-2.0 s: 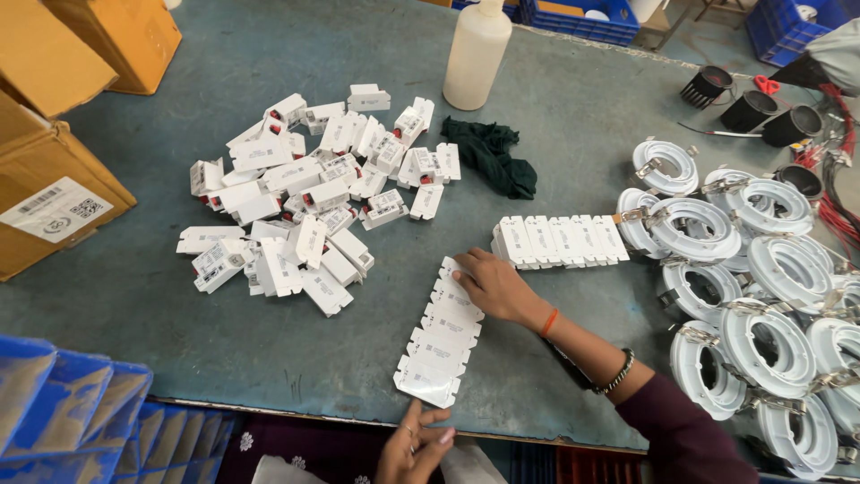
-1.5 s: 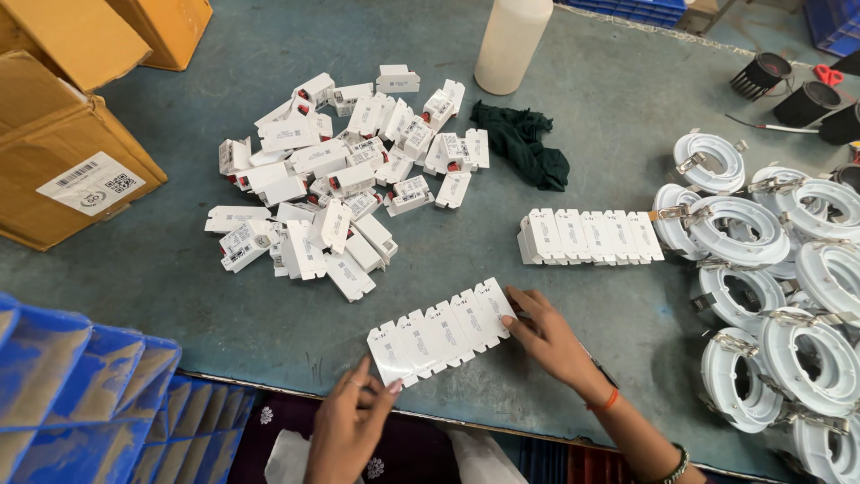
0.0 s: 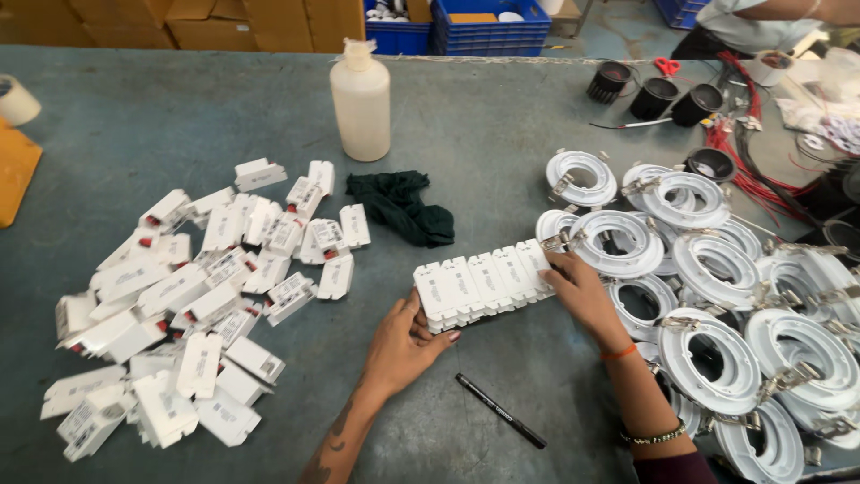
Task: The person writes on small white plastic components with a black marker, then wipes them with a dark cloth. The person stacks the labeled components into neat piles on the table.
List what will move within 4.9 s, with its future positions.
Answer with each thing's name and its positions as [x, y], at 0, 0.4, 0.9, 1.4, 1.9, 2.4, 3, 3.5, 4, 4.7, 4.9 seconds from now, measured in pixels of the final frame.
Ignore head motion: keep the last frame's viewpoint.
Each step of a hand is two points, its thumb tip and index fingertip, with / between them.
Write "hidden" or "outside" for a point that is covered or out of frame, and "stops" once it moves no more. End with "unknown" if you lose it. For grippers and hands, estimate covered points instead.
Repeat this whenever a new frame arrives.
small white plastic component: [238, 382] [238, 382] [238, 382] [317, 410] [319, 413] [330, 426] [343, 442] [350, 449] [348, 445] [348, 458] [355, 462]
small white plastic component: [254, 359] [254, 359] [254, 345] [335, 382] [353, 356] [370, 339] [342, 406] [346, 416] [346, 417] [338, 436] [345, 440]
small white plastic component: [226, 417] [226, 417] [226, 417] [226, 417] [226, 417] [226, 417] [226, 417] [226, 417] [239, 403] [327, 404] [328, 411]
left hand: [455, 338]/[429, 291] [373, 363]/[354, 334] [231, 425]/[219, 410] [253, 424]/[245, 414] [342, 406]/[295, 379] [352, 431]/[319, 416] [371, 451]/[293, 383] [369, 464]/[301, 378] [371, 453]/[336, 396] [375, 461]/[294, 381] outside/[301, 386]
right hand: [545, 273]/[542, 256] [539, 253]/[541, 223] [218, 391]/[237, 315] [340, 404]/[333, 366] [367, 347]/[361, 338] [369, 354]/[366, 320] [353, 401]/[339, 384] [310, 374]/[307, 348] [244, 406]/[238, 341] [351, 383]/[330, 363] [353, 388]/[341, 364]

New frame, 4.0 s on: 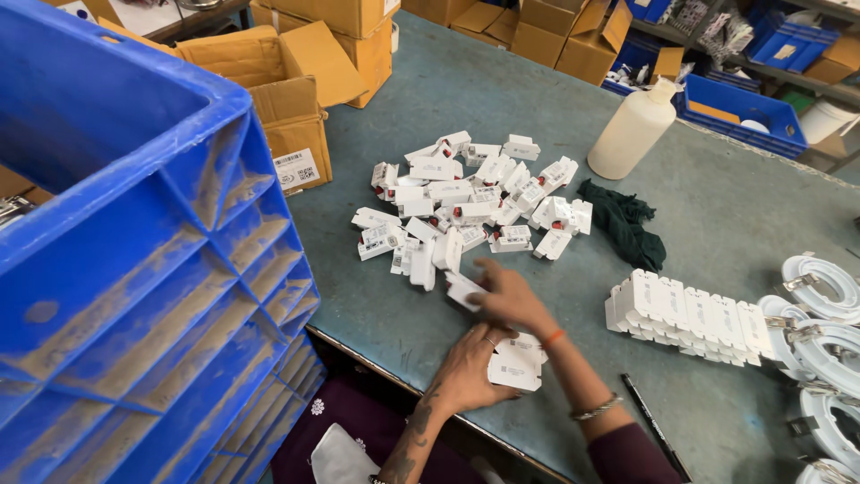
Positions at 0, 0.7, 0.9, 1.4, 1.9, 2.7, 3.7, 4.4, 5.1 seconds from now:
small white plastic component: [513, 372] [515, 378] [516, 386] [516, 391] [519, 403] [514, 400] [514, 400] [514, 400] [504, 402]
small white plastic component: [521, 351] [518, 357] [519, 365] [520, 367] [525, 379] [520, 373] stops
small white plastic component: [465, 290] [518, 331] [518, 336] [520, 334] [531, 351] stops
small white plastic component: [552, 243] [552, 243] [552, 243] [552, 243] [552, 243] [541, 298] [533, 322] stops
small white plastic component: [554, 212] [554, 212] [554, 212] [554, 212] [554, 212] [554, 212] [565, 242] [544, 284] [540, 304]
left hand: [521, 392]/[513, 334] [519, 401]/[502, 301] [521, 420]/[504, 307] [515, 333]/[500, 284] [518, 430]/[534, 335] [524, 438]/[534, 334] [508, 345]/[500, 271] [488, 384]/[465, 323] [507, 445]/[498, 422]
right hand: [460, 296]/[468, 253] [530, 332]/[516, 310] [531, 336]/[522, 315] [541, 333]/[532, 309] [550, 327]/[533, 316] [546, 314]/[530, 281] [557, 234]/[546, 224] [534, 294]/[527, 261] [542, 309]/[532, 286]

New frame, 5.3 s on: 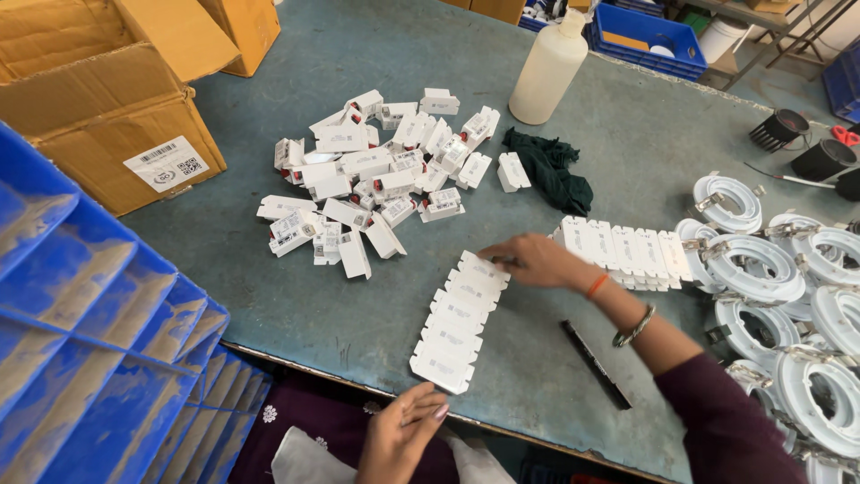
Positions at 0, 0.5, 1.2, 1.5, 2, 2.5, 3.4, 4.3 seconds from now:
dark green cloth: [551, 168] [552, 168] [494, 260] [465, 273] [448, 303] [474, 267] [493, 273] [510, 273]
left hand: [442, 406]/[434, 381] [379, 388]/[401, 364] [477, 366]/[435, 302] [483, 369]/[428, 291] [477, 366]/[410, 286] [476, 366]/[412, 287] [477, 362]/[414, 285] [483, 376]/[410, 294]
right hand: [488, 263]/[472, 249] [544, 175]/[521, 133] [517, 257]/[496, 233] [476, 299]/[475, 288] [482, 328]/[474, 313] [495, 305]/[481, 286] [479, 300]/[490, 302] [502, 269]/[508, 270]

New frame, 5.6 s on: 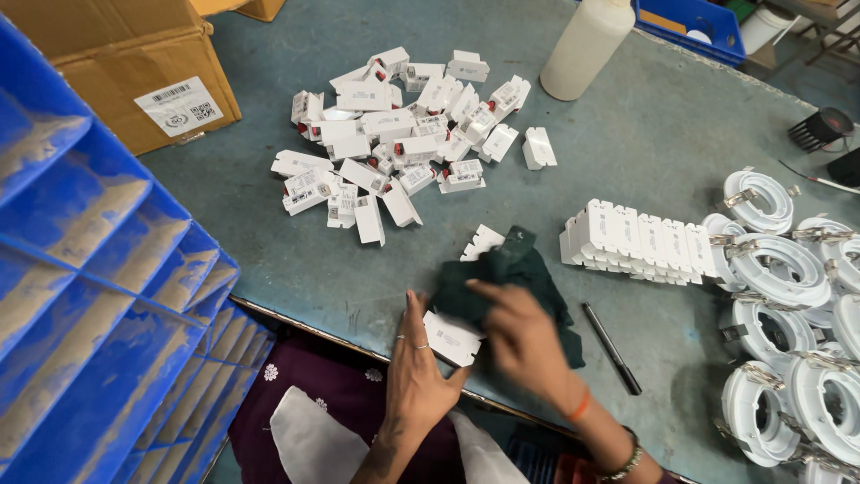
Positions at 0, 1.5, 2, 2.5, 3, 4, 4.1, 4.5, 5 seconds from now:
dark green cloth: [508, 289] [517, 270] [508, 274] [523, 278] [508, 261] [534, 168] stops
left hand: [472, 367]/[405, 290] [467, 222]/[470, 199] [468, 223]/[473, 198] [487, 277]/[478, 231] [478, 227]/[470, 197] outside/[487, 437] outside/[495, 435] outside unknown
right hand: [499, 333]/[500, 333] [522, 248]/[518, 238] [515, 246]/[511, 231] [552, 239]/[547, 226] [488, 283]/[476, 267] [544, 175]/[555, 141] [562, 176]/[576, 142] [629, 271]/[641, 254] [605, 351]/[612, 342]

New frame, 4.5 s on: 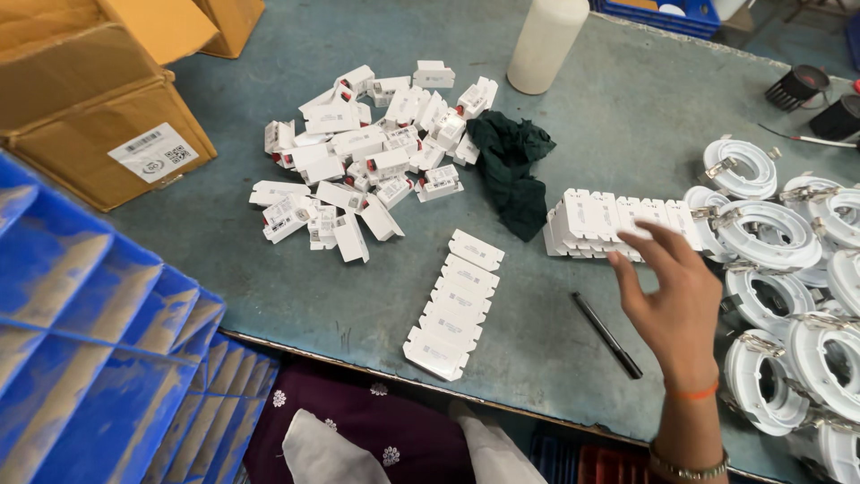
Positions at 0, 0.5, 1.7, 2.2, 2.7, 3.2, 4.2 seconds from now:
black marker: [606, 335] [605, 333] [693, 333] [514, 344] [501, 359] [501, 380] [505, 381]
right hand: [611, 255]/[621, 236] [605, 336]/[612, 327] [668, 336]/[671, 333] [472, 347]/[478, 341] [449, 358]/[456, 356] [443, 365]/[459, 363] [448, 366]/[461, 364]

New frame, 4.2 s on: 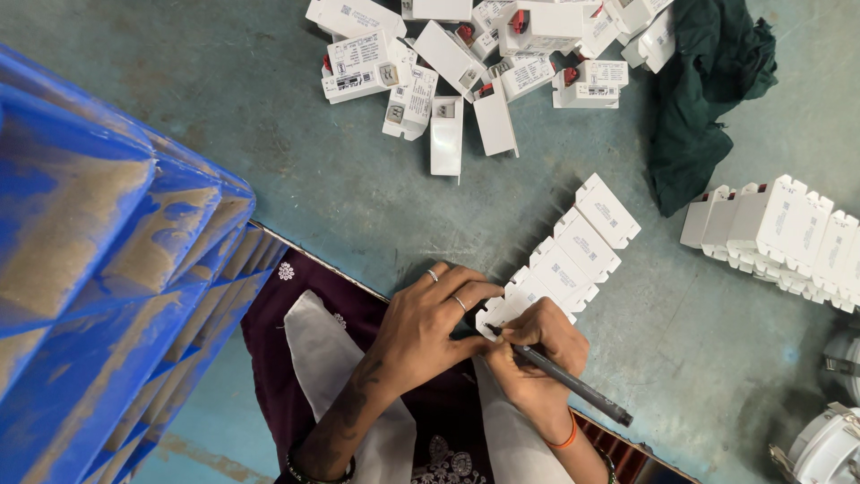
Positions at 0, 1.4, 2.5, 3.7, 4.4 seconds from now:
black marker: [560, 375] [568, 368] [569, 366] [589, 343] [592, 345]
small white plastic component: [494, 323] [494, 325] [493, 324] [505, 336] [505, 337]
left hand: [494, 347]/[495, 289] [492, 348]/[496, 290] [494, 349]/[496, 289] [503, 361]/[506, 281] [503, 363]/[505, 282]
right hand: [503, 337]/[523, 346] [508, 332]/[527, 341] [513, 327]/[530, 335] [531, 312]/[549, 320] [536, 310]/[552, 317]

